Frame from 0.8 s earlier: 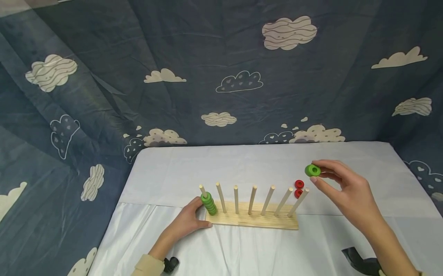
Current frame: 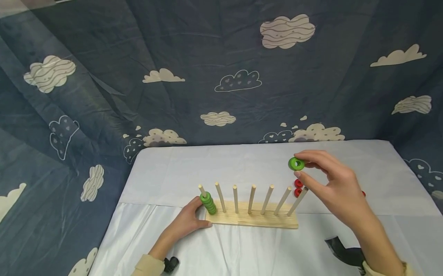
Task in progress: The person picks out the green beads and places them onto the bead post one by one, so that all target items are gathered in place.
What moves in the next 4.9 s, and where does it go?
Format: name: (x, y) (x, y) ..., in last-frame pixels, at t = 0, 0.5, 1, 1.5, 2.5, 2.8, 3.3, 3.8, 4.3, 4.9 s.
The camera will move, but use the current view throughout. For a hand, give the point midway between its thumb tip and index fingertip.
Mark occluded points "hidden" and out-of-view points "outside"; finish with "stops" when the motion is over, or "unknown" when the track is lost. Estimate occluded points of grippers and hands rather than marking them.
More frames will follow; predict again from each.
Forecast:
green ring bead: (296, 164) (280, 165) (265, 164) (251, 165) (214, 172) (207, 175) (199, 182) (200, 187) (202, 191) (204, 195)
right hand: (301, 167) (285, 170) (270, 168) (257, 169) (219, 175) (213, 178) (207, 184) (206, 190) (206, 189) (210, 184)

